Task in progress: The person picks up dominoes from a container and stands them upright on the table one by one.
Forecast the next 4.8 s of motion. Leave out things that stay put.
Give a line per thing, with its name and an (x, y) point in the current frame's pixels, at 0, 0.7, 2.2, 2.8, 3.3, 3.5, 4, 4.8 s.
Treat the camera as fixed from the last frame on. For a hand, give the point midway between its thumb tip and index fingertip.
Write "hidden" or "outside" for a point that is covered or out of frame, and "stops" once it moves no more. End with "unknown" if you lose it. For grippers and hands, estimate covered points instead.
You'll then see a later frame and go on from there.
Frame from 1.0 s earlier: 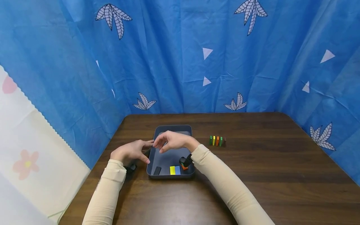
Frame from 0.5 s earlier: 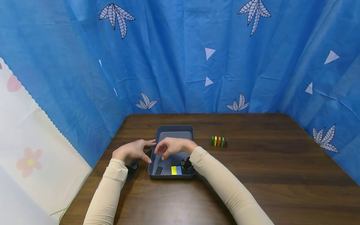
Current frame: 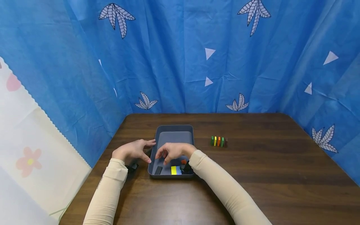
black domino: (159, 171) (159, 171) (159, 172) (158, 171) (158, 168) (158, 165) (164, 158) (178, 146)
right hand: (158, 164) (158, 170) (160, 173) (158, 171) (159, 167) (159, 164) (165, 157) (178, 144)

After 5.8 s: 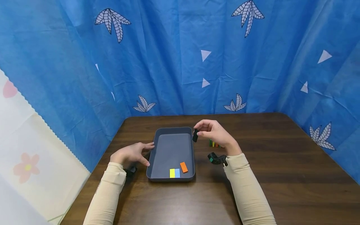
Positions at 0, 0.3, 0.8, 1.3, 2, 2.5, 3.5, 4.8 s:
black domino: (195, 136) (207, 131) (221, 128) (227, 128) (230, 130) (231, 132) (230, 137) (228, 143)
right hand: (196, 132) (208, 129) (224, 126) (229, 126) (232, 128) (232, 130) (231, 137) (228, 143)

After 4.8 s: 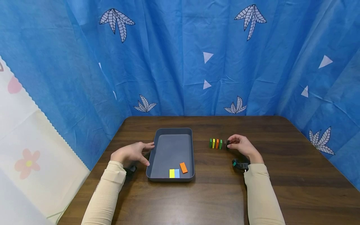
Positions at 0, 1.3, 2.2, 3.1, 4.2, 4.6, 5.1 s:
right hand: (229, 145) (229, 145) (227, 131) (182, 159) (184, 173) stops

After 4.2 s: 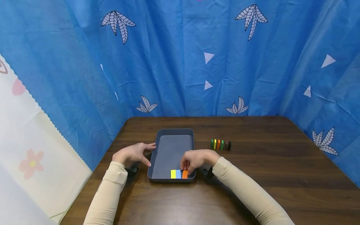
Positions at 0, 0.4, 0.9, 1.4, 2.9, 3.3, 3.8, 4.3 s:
orange domino: (185, 174) (186, 175) (186, 175) (185, 175) (196, 154) (206, 145) (226, 138) (235, 138)
right hand: (185, 174) (185, 175) (185, 173) (185, 175) (196, 154) (206, 144) (227, 137) (236, 136)

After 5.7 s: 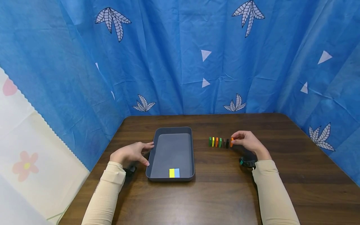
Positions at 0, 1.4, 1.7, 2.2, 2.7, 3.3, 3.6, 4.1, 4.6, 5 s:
right hand: (233, 141) (232, 142) (234, 141) (226, 133) (201, 140) (180, 162) (178, 169) (177, 172) stops

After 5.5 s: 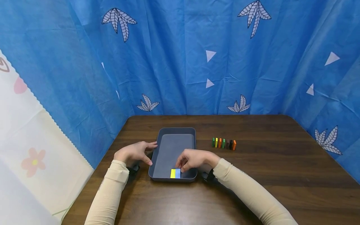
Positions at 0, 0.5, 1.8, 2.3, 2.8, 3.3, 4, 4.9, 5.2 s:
light blue domino: (178, 173) (178, 173) hidden hidden (184, 173) (187, 162) (204, 145) (231, 134) (236, 134)
right hand: (178, 173) (176, 174) (179, 182) (178, 182) (178, 173) (184, 159) (204, 142) (233, 131) (238, 130)

